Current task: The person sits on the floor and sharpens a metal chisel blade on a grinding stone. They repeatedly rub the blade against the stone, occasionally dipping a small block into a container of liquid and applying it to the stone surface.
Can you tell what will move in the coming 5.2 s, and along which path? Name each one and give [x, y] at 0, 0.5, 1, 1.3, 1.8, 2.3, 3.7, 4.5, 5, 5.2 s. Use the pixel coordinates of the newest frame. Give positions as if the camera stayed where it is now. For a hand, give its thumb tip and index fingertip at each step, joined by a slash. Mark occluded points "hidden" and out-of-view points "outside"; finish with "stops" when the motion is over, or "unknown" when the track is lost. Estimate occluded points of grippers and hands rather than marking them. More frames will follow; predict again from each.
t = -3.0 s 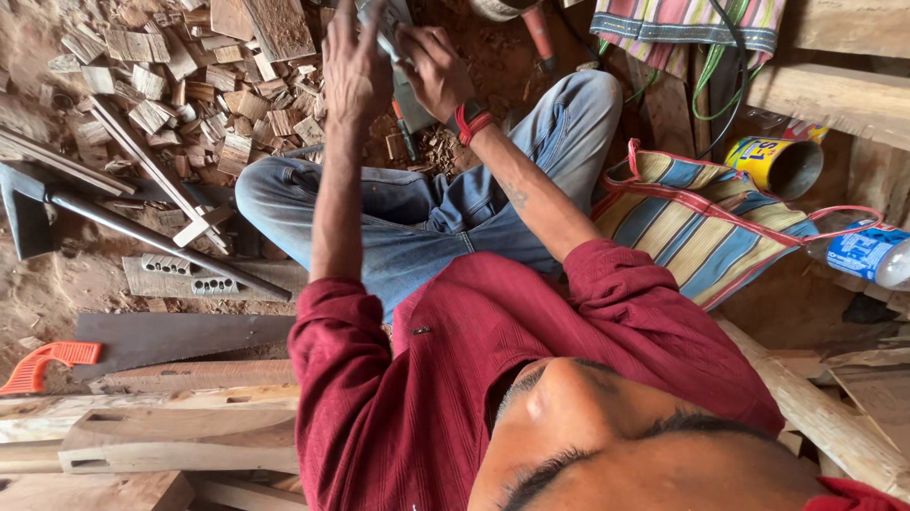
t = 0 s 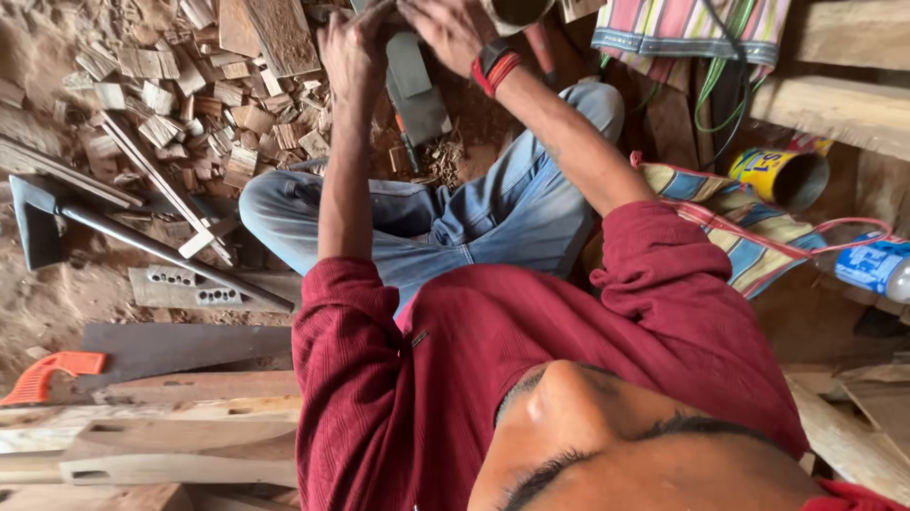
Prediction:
metal chisel blade: [378, 14] [381, 11] [384, 26] [376, 35] [367, 8] [353, 1] outside [391, 46] [380, 32] [378, 14]
left hand: [385, 22]/[393, 5] [383, 8]/outside [387, 23]/[388, 13] [374, 43]/[385, 20] [372, 8]/outside [365, 11]/[364, 1] [378, 2]/outside [394, 50]/[395, 33] [387, 45]/[391, 27] [389, 26]/[393, 5]

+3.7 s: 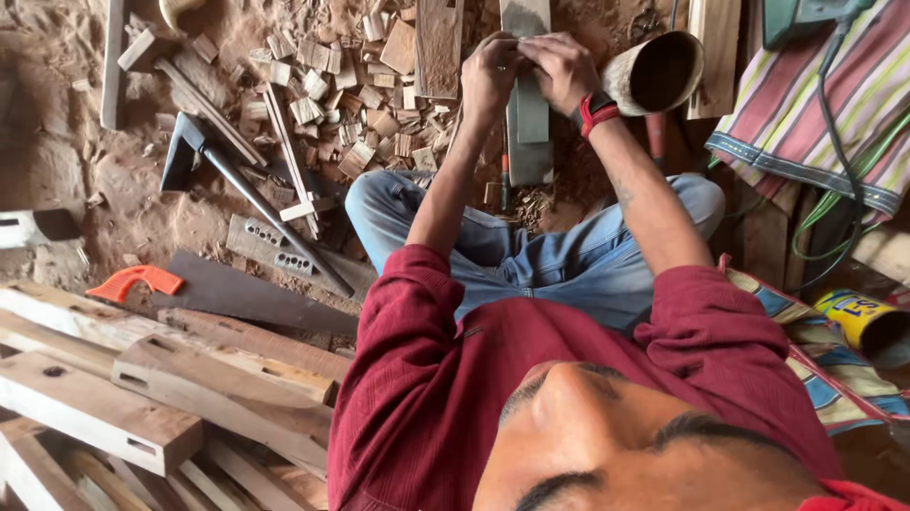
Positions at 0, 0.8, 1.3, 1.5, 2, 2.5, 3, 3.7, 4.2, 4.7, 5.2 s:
metal chisel blade: [509, 53] [519, 100] [513, 85] [517, 71] [520, 79] [523, 93] [521, 107] [530, 67] [529, 52] [528, 60] [526, 48]
left hand: [521, 62]/[520, 50] [519, 103]/[525, 90] [514, 97]/[523, 84] [522, 83]/[532, 67] [519, 80]/[539, 68] [530, 95]/[542, 81] [526, 101]/[530, 94] [532, 70]/[542, 64] [527, 53]/[547, 48] [527, 67]/[546, 52] [530, 55]/[544, 38]
right hand: [537, 72]/[518, 52] [546, 102]/[527, 87] [556, 104]/[542, 79] [553, 90]/[538, 65] [552, 87]/[544, 72] [553, 100]/[540, 80] [549, 103]/[540, 87] [561, 79]/[549, 54] [555, 67]/[543, 43] [556, 66]/[548, 54] [549, 62]/[543, 46]

